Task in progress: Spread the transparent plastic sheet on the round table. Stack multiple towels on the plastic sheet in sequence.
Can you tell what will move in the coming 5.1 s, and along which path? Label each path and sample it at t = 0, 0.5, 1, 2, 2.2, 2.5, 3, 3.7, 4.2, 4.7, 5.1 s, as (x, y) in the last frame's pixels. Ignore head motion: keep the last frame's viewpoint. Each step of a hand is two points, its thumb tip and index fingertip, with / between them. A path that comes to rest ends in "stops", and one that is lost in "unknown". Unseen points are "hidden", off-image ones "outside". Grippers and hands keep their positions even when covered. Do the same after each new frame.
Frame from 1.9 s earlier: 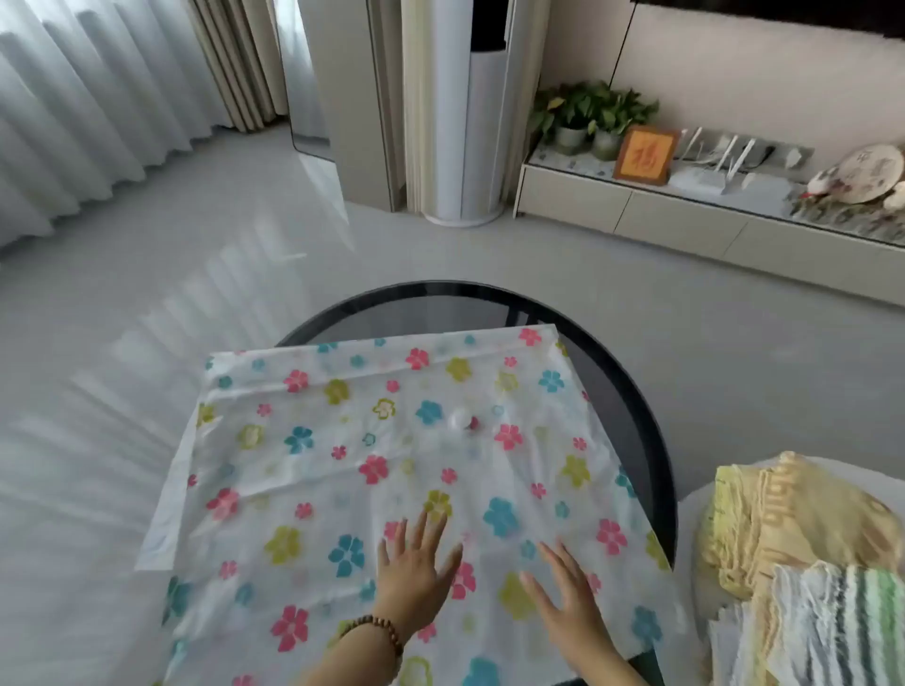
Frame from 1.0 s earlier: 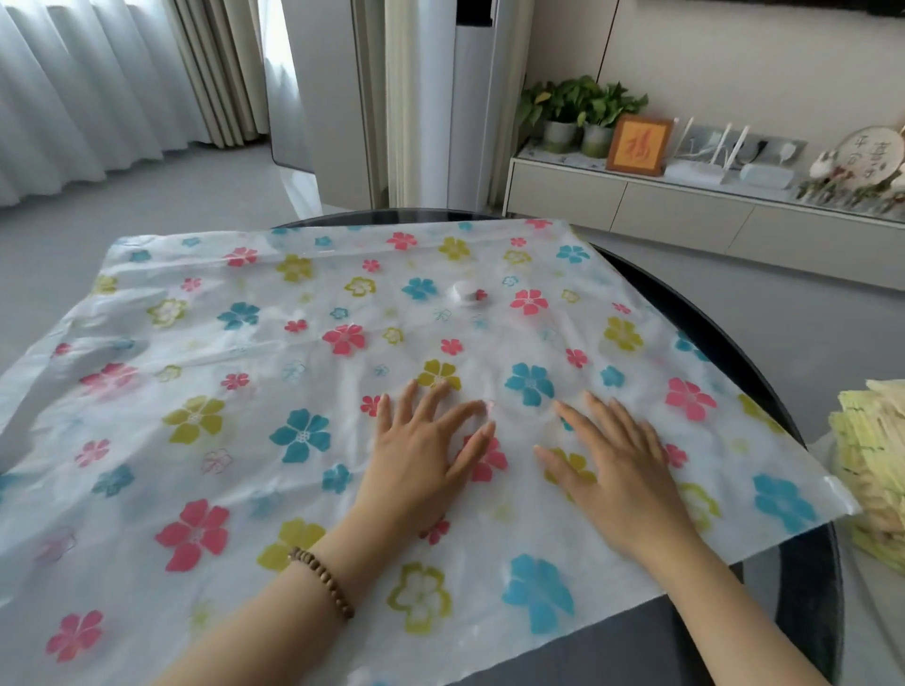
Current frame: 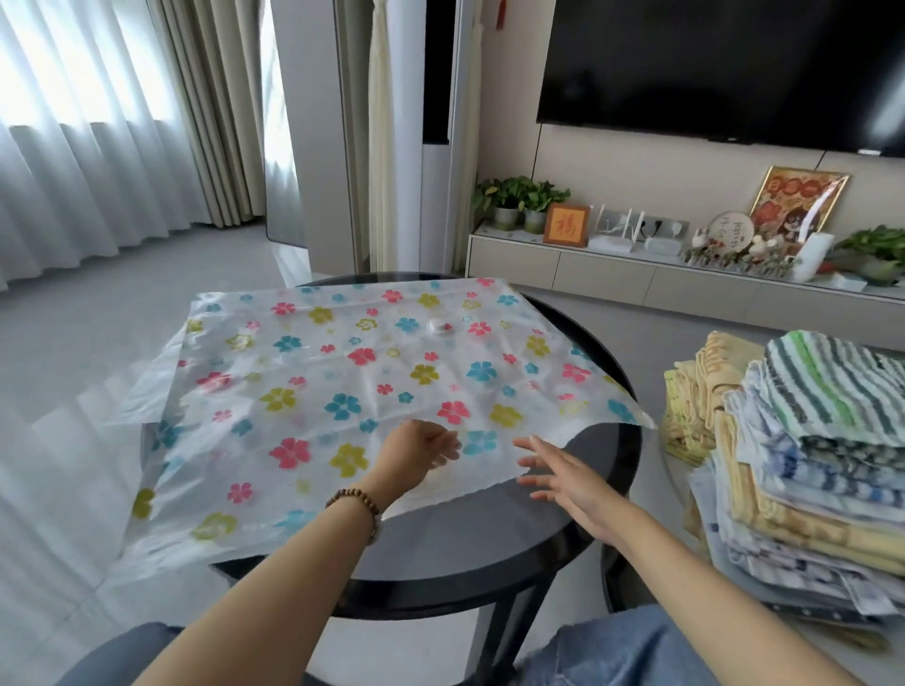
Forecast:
floral plastic storage bag: (371, 396) (417, 398) (481, 388) (522, 391) (518, 389) (504, 384) (437, 413) (424, 412) (437, 411) (471, 397) (470, 400)
green striped towel: (841, 389) (841, 389) (841, 389) (853, 413) (859, 413) (879, 381) (569, 423) (548, 377) (584, 354) stops
blue striped towel: (820, 460) (820, 460) (820, 460) (820, 460) (820, 460) (820, 460) (820, 460) (820, 460) (820, 460) (820, 460) (817, 430)
left hand: (453, 433)/(454, 455) (529, 274)/(547, 290) (620, 265)/(638, 282) (630, 299)/(646, 318) (623, 299)/(639, 318) (605, 287)/(624, 307) (556, 283)/(576, 304) (532, 297)/(552, 314) (545, 288)/(558, 311) (572, 306)/(584, 325) (568, 307)/(585, 323)
right hand: (531, 435)/(510, 439) (622, 313)/(586, 334) (772, 290)/(701, 316) (827, 344)/(819, 351) (825, 337)/(827, 333) (843, 306)/(887, 321) (587, 355)/(588, 379) (521, 411)/(515, 398) (595, 411)/(570, 394) (836, 394)/(873, 401) (825, 421)/(855, 419)

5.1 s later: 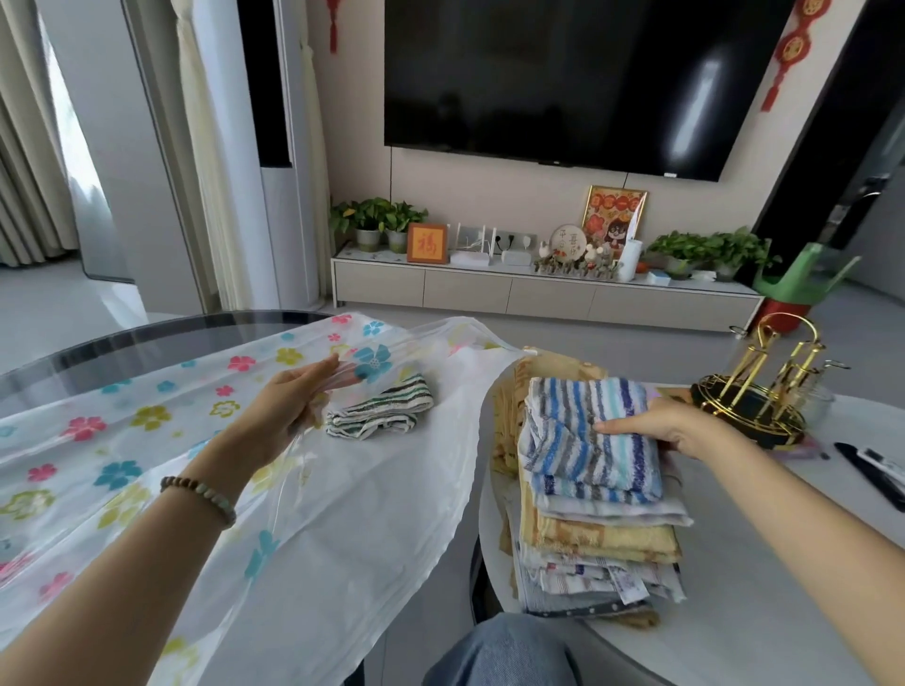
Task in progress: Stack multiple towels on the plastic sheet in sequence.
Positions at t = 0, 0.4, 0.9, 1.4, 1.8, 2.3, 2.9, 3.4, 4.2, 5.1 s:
floral plastic storage bag: (240, 474) (202, 479) (166, 497) (158, 485) (181, 487) (253, 477) (252, 482) (226, 480) (242, 473) (254, 487)
blue striped towel: (590, 436) (482, 416) (343, 435) (349, 406) (363, 397) stops
white towel with pastel stripes: (608, 506) (608, 506) (608, 506) (608, 506) (608, 506) (608, 506) (600, 444) (428, 491) (377, 433) (377, 433)
yellow towel with orange lettering: (601, 537) (601, 537) (601, 537) (601, 537) (601, 537) (601, 537) (601, 537) (601, 537) (601, 537) (588, 483)
left hand: (336, 357)/(357, 371) (300, 337)/(323, 347) (260, 321)/(290, 340) (268, 330)/(292, 352) (289, 335)/(314, 352) (342, 356)/(359, 368) (355, 344)/(371, 370) (361, 339)/(333, 354) (392, 346)/(358, 366) (380, 352)/(367, 379)
right hand: (581, 432)/(611, 423) (513, 405)/(496, 387) (364, 423)/(393, 388) (328, 452)/(336, 423) (352, 469)/(346, 426) (595, 418)/(629, 401) (598, 426)/(602, 417) (427, 446)/(415, 432) (544, 409)/(526, 393) (602, 467)/(630, 447)

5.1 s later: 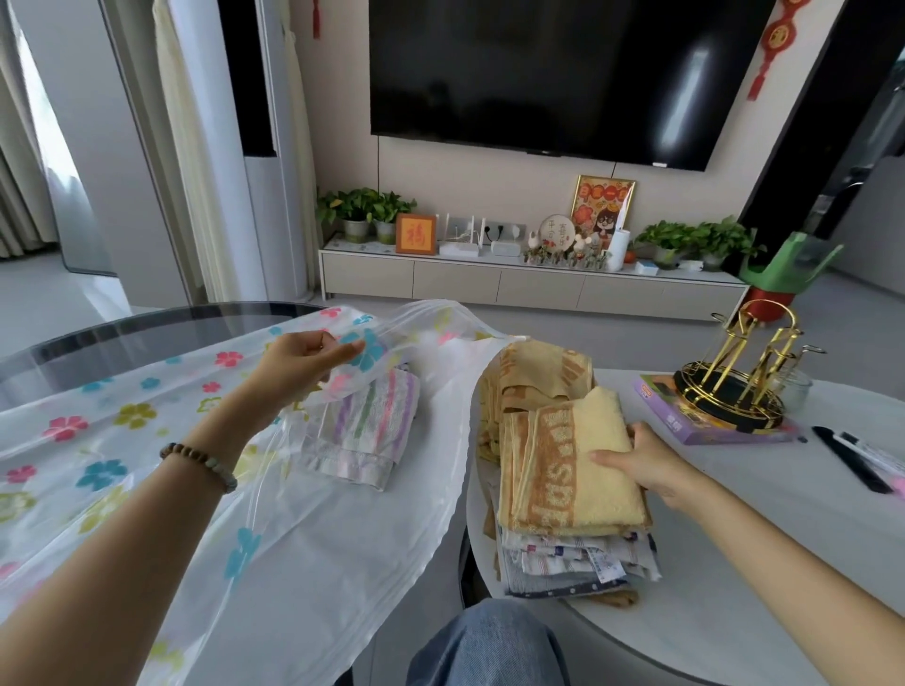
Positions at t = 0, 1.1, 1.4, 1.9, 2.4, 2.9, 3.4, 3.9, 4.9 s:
floral plastic storage bag: (233, 474) (183, 472) (232, 467) (262, 470) (208, 472) (173, 478) (173, 460) (230, 472) (212, 478)
yellow towel with orange lettering: (568, 467) (276, 408) (276, 408) (276, 408) (276, 408) (276, 408) hidden hidden hidden
white towel with red, blue and brown stripes: (573, 546) (573, 546) (573, 546) (570, 474) (487, 442) (311, 468) (311, 407) (323, 417) (323, 417)
white towel with red, blue and brown stripes: (577, 564) (577, 564) (577, 564) (577, 564) (577, 564) (577, 564) (577, 564) (577, 564) (558, 453)
left hand: (360, 339)/(347, 366) (300, 287)/(322, 299) (369, 329)/(382, 337) (382, 344)/(394, 356) (313, 304)/(330, 316) (287, 304)/(308, 316) (298, 310)/(316, 329) (362, 354)/(376, 364) (302, 309)/(320, 319)
right hand: (583, 452)/(611, 432) (397, 395)/(391, 380) (561, 410)/(547, 390) (596, 463)/(604, 463) (500, 411)/(483, 393) (307, 532)/(287, 491) (286, 450)/(286, 423) (506, 450)/(495, 440) (550, 404)/(547, 388)

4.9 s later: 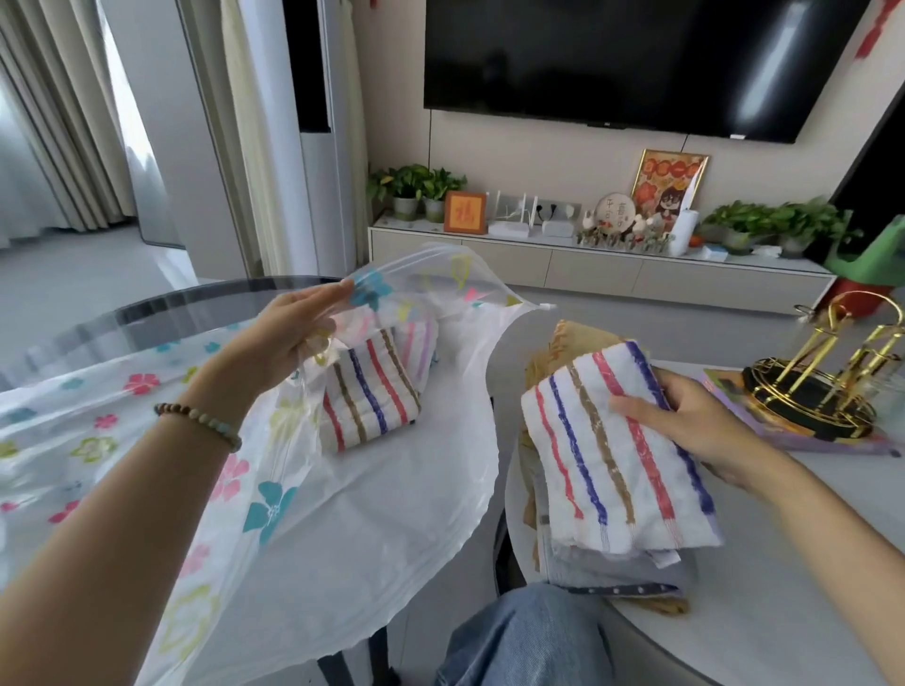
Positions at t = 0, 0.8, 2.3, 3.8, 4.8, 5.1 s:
floral plastic storage bag: (262, 446) (243, 445) (285, 449) (217, 444) (261, 458) (211, 468)
white towel with red, blue and brown stripes: (615, 450) (390, 399) (394, 383) stops
grey towel with dotted trim: (615, 573) (615, 573) (613, 499) (316, 410) (304, 436) (300, 445)
orange-brown towel: (660, 605) (660, 605) (660, 605) (660, 605) (602, 531) (570, 493)
left hand: (351, 283)/(368, 294) (338, 286)/(361, 296) (365, 317)/(382, 325) (305, 295)/(334, 292) (361, 435)/(325, 465) (308, 359)/(283, 389)
right hand: (607, 396)/(605, 378) (339, 470)/(331, 433) (622, 454)/(632, 436) (317, 455)/(307, 418) (610, 498)/(630, 500) (584, 434)/(576, 411)

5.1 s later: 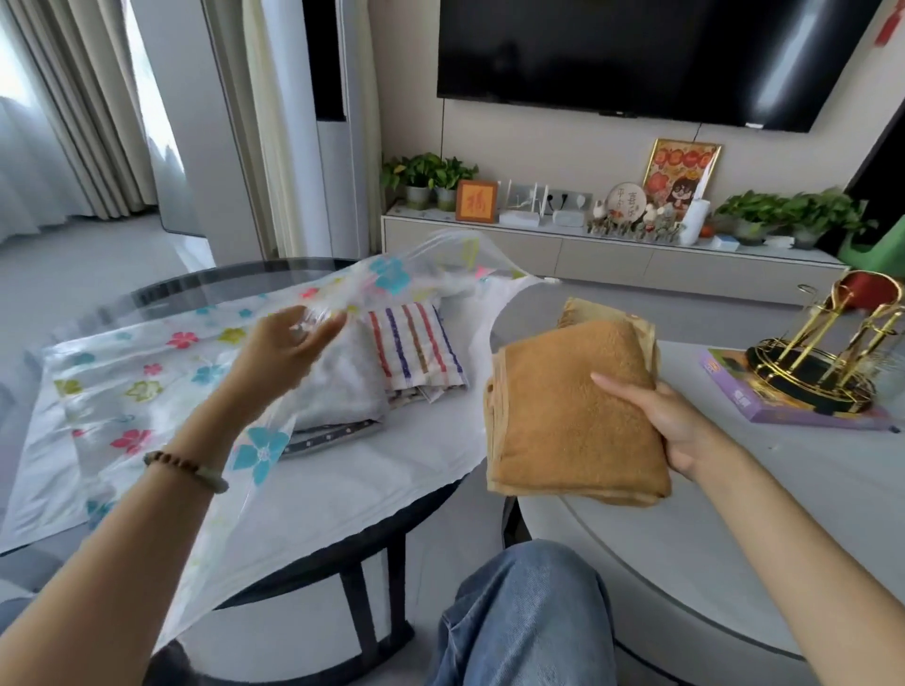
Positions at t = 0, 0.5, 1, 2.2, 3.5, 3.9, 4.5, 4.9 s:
floral plastic storage bag: (262, 403) (233, 401) (199, 400) (246, 367) (344, 336) (279, 356) (218, 377) (249, 378)
white towel with red, blue and brown stripes: (410, 347) (410, 347) (410, 347) (358, 373) (380, 362) stops
orange-brown towel: (577, 413) (306, 399) (271, 421) hidden hidden (302, 448) stops
yellow towel with orange lettering: (611, 317) (611, 317) (611, 317) (611, 317) (616, 323) (546, 304) (282, 385) (280, 404)
left hand: (344, 312)/(321, 339) (211, 228)/(220, 265) (177, 229)/(193, 257) (286, 206)/(277, 247) (378, 221)/(372, 261) (316, 210)/(313, 251) (220, 178)/(258, 193) (302, 209)/(324, 228)
right hand: (591, 377)/(584, 367) (322, 354)/(336, 358) (264, 415)/(316, 380) (356, 413)/(341, 390) (619, 302)/(627, 311) (584, 278)/(554, 281) (284, 355)/(291, 352) (418, 372)/(408, 368)

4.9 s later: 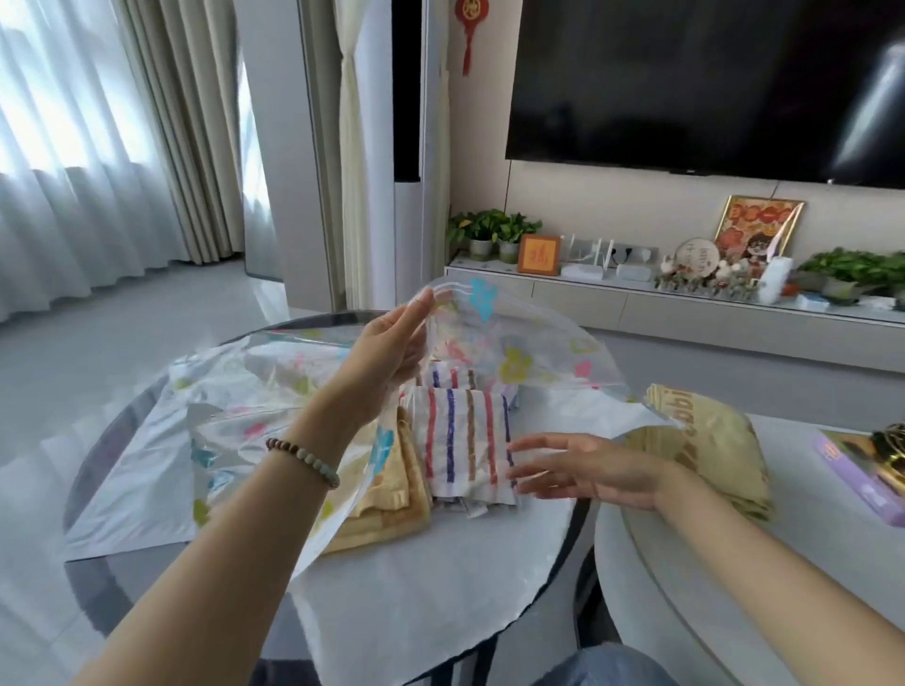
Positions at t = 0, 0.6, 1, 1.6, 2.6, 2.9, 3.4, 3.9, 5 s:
floral plastic storage bag: (368, 460) (448, 433) (453, 426) (387, 444) (321, 457) (330, 440) (382, 445) (438, 419) (347, 460)
yellow towel with orange lettering: (707, 436) (707, 436) (704, 433) (687, 345) (385, 445) (399, 426) (406, 422) stops
yellow towel with orange lettering: (694, 464) (694, 464) (694, 464) (694, 464) (694, 464) (694, 464) (694, 464) (683, 443) (565, 420)
left hand: (433, 294)/(445, 307) (519, 305)/(534, 341) (530, 314)/(542, 347) (440, 285)/(433, 316) (352, 279)/(385, 284) (361, 284)/(393, 282) (433, 293)/(442, 304) (470, 291)/(459, 323) (397, 293)/(400, 318)
right hand: (530, 457)/(511, 448) (739, 453)/(745, 456) (724, 423)/(726, 442) (731, 336)/(696, 320) (365, 555)/(332, 513) (381, 471)/(371, 460) (588, 458)/(584, 450) (703, 447)/(727, 450) (580, 397)/(579, 358)

